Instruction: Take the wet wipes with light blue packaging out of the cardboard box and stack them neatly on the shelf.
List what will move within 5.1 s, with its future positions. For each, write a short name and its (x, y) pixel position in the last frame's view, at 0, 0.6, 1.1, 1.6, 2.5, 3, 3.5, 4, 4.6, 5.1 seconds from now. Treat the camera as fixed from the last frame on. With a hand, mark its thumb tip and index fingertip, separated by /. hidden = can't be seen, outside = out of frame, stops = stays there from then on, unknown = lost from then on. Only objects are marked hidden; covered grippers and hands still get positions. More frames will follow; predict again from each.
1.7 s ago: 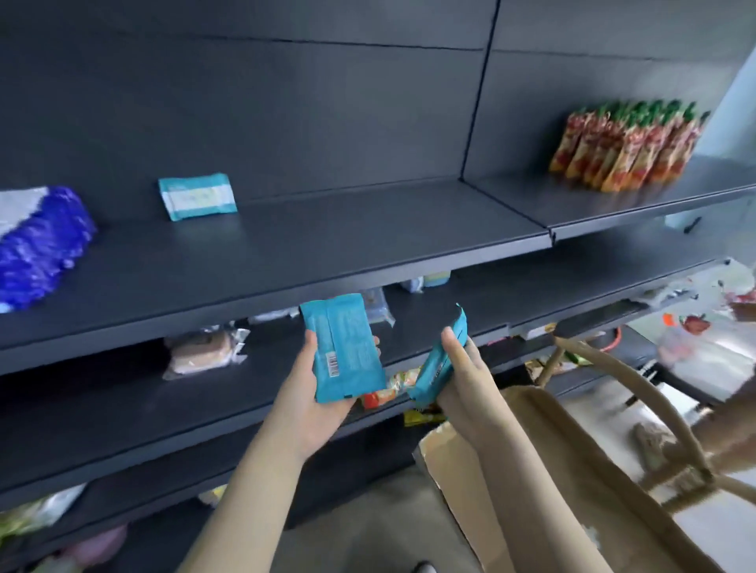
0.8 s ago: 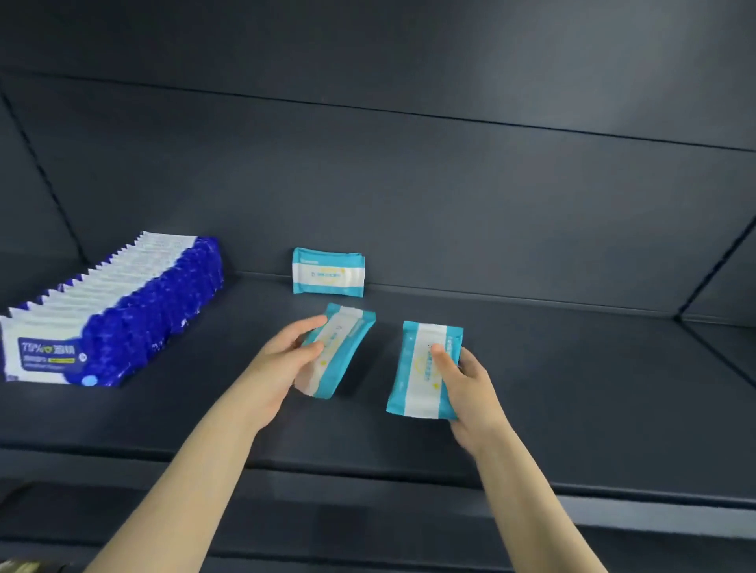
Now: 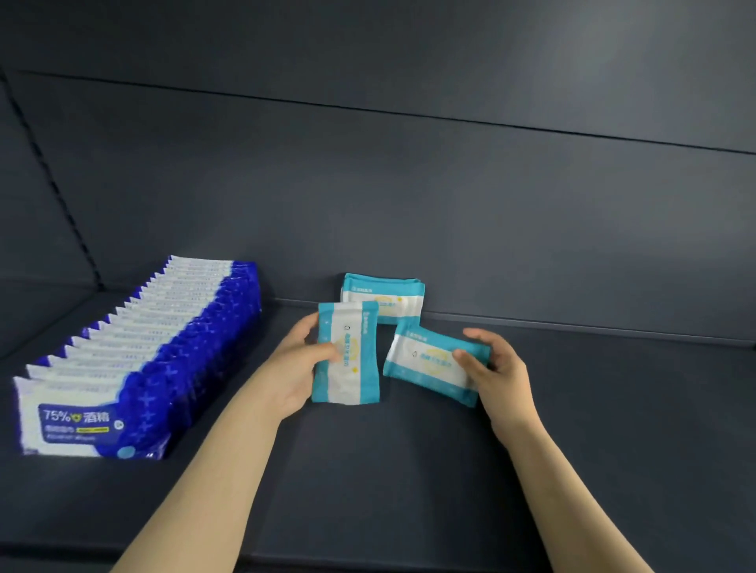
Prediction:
light blue wet wipes pack: (347, 352) (362, 327) (385, 313) (387, 310) (378, 308) stops
light blue wet wipes pack: (436, 360) (402, 315) (386, 291) (387, 289) (382, 289) hidden hidden hidden hidden hidden
left hand: (340, 357)/(338, 317) (334, 337)/(324, 317) (358, 318)/(345, 292) (352, 315)/(350, 295) (348, 318)/(325, 290) (578, 505)/(555, 444) outside outside unknown
right hand: (455, 350)/(462, 332) (423, 306)/(418, 296) (402, 321)/(414, 296) (415, 309)/(427, 295) (432, 324)/(444, 314) outside unknown

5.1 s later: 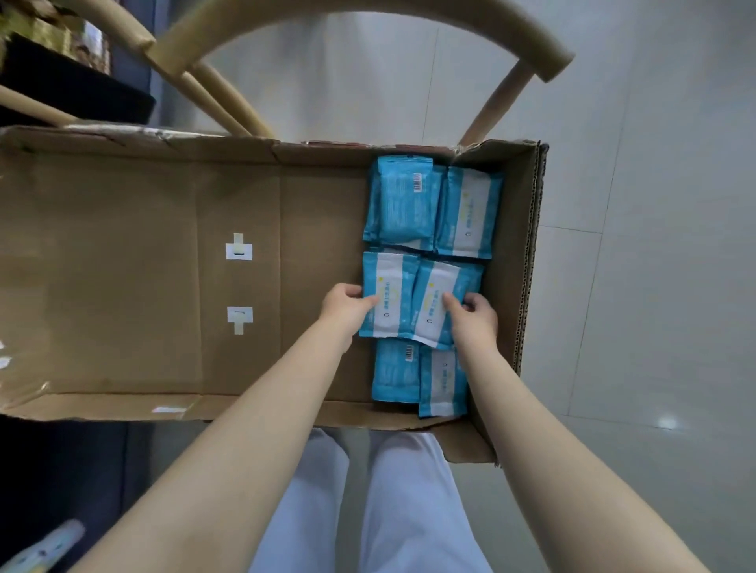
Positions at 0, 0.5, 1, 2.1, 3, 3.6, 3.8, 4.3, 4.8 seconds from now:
light blue wet wipes pack: (389, 294) (250, 300) hidden hidden hidden hidden hidden hidden hidden
light blue wet wipes pack: (439, 302) (365, 282) hidden hidden hidden hidden hidden hidden hidden
left hand: (376, 295)/(361, 290) (229, 296)/(228, 288) unknown
right hand: (446, 293)/(451, 300) (370, 280)/(377, 279) unknown

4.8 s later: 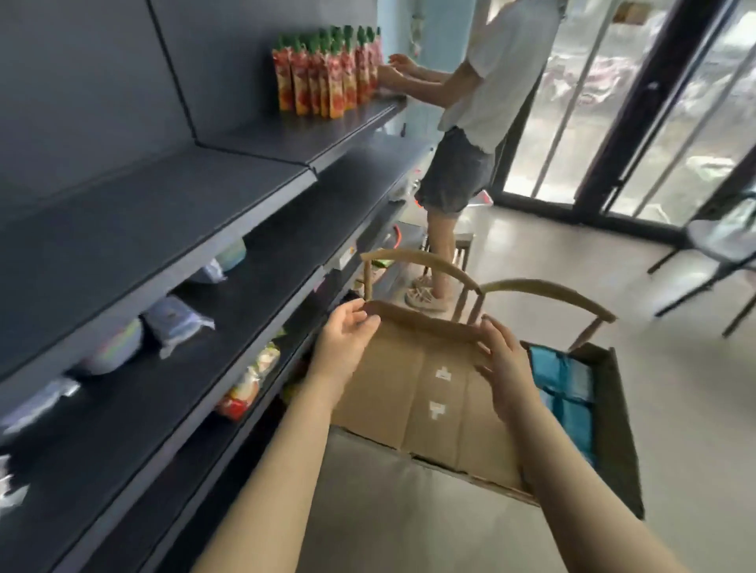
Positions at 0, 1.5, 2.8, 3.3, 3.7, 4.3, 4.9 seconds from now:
light blue wet wipes pack: (546, 403) (547, 399) (476, 385) (274, 386) (30, 318) outside outside
light blue wet wipes pack: (575, 425) (580, 419) (528, 369) (342, 343) (164, 252) outside outside
left hand: (376, 316)/(366, 300) (536, 405)/(515, 407) (456, 399)/(456, 395) (235, 403)/(242, 392) outside outside outside
right hand: (483, 320)/(481, 313) (587, 418)/(593, 429) (533, 369)/(532, 364) (321, 345)/(317, 351) (160, 230)/(119, 259) outside outside

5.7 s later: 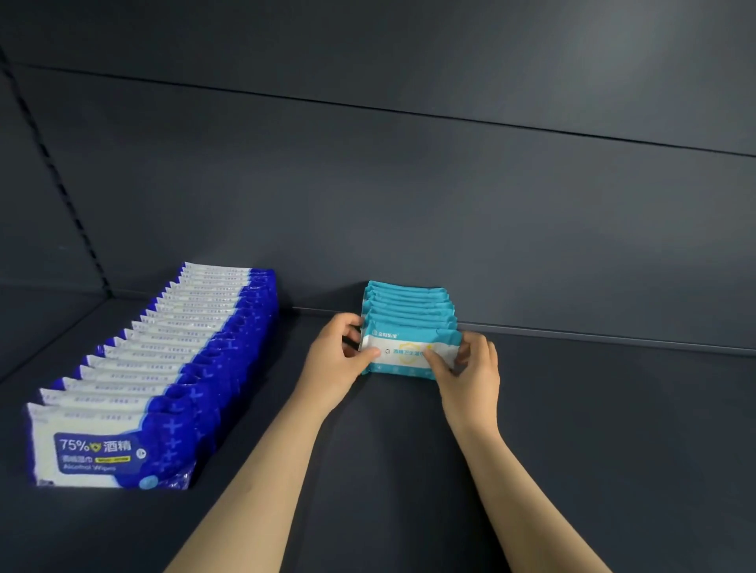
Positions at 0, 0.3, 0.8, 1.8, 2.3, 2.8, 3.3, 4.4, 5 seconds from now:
left hand: (378, 348)/(367, 322) (378, 345)/(364, 321) (364, 364)/(350, 345) unknown
right hand: (426, 348)/(450, 342) (425, 348)/(453, 336) (518, 385)/(530, 369) unknown

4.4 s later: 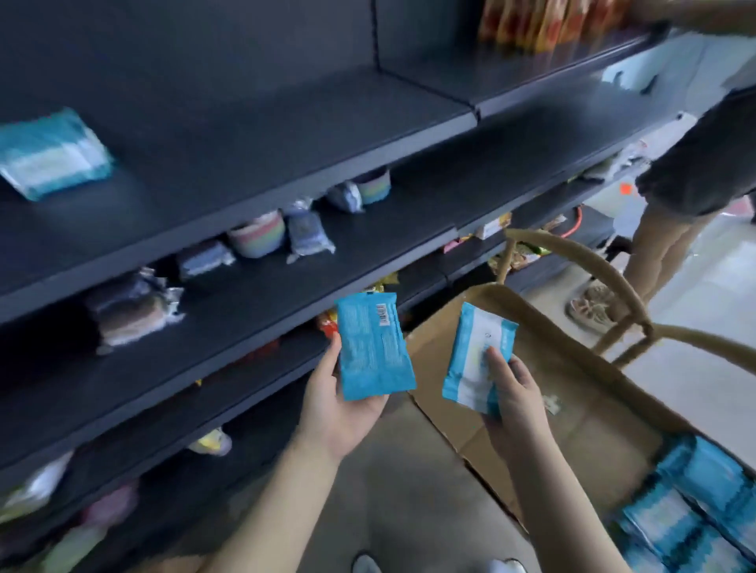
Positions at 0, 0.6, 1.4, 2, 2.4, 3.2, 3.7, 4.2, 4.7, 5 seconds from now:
light blue wet wipes pack: (374, 345) (123, 216) outside (18, 181) (30, 165) (45, 167) (51, 167) stops
light blue wet wipes pack: (480, 359) (266, 192) (118, 169) (55, 152) (29, 148) (38, 149) (41, 148) (38, 146) hidden hidden
left hand: (341, 330)/(379, 328) (107, 196)/(150, 204) (3, 207)/outside (16, 189)/(1, 171) (20, 174)/outside (26, 178)/outside (27, 186)/outside (18, 183)/outside (58, 180)/(42, 166) (186, 242)/(182, 223)
right hand: (485, 350)/(477, 352) (271, 186)/(264, 185) (120, 151)/(122, 153) (64, 129)/(60, 143) (71, 158)/(52, 129) (79, 159)/(78, 149) (85, 160)/(95, 158) (85, 155)/(93, 147) (195, 131)/(193, 124) (324, 217)/(325, 209)

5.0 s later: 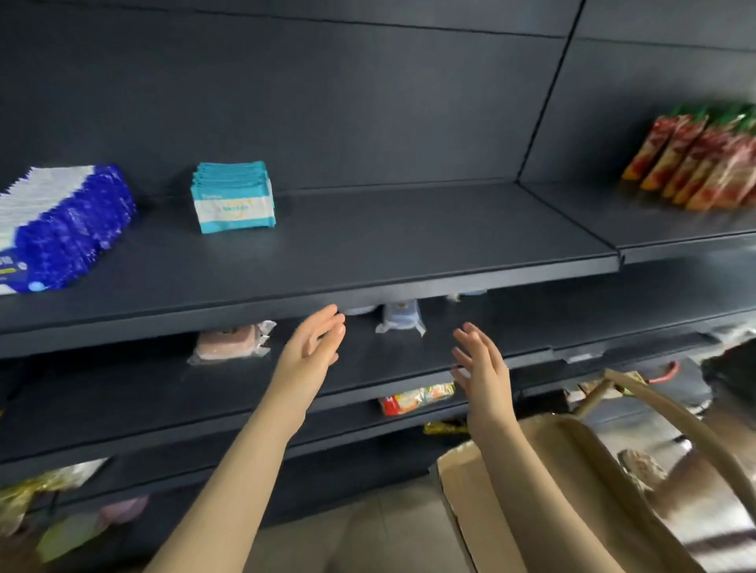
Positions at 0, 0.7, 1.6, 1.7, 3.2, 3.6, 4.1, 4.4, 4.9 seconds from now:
light blue wet wipes pack: hidden outside outside outside (279, 397) (224, 235) (220, 202) (209, 190) (203, 178)
light blue wet wipes pack: hidden outside outside outside (410, 382) (323, 220) (257, 212) (229, 195) (208, 199)
left hand: (338, 325)/(339, 304) outside outside outside (254, 376)/(262, 374) (207, 246)/(209, 231) (198, 211)/(195, 200) (190, 201)/(192, 195) (192, 203)/(192, 196)
right hand: (464, 335)/(463, 323) outside outside outside (437, 370)/(438, 367) (347, 225)/(347, 224) (278, 219)/(283, 213) (253, 207)/(260, 199) (243, 205)/(263, 197)

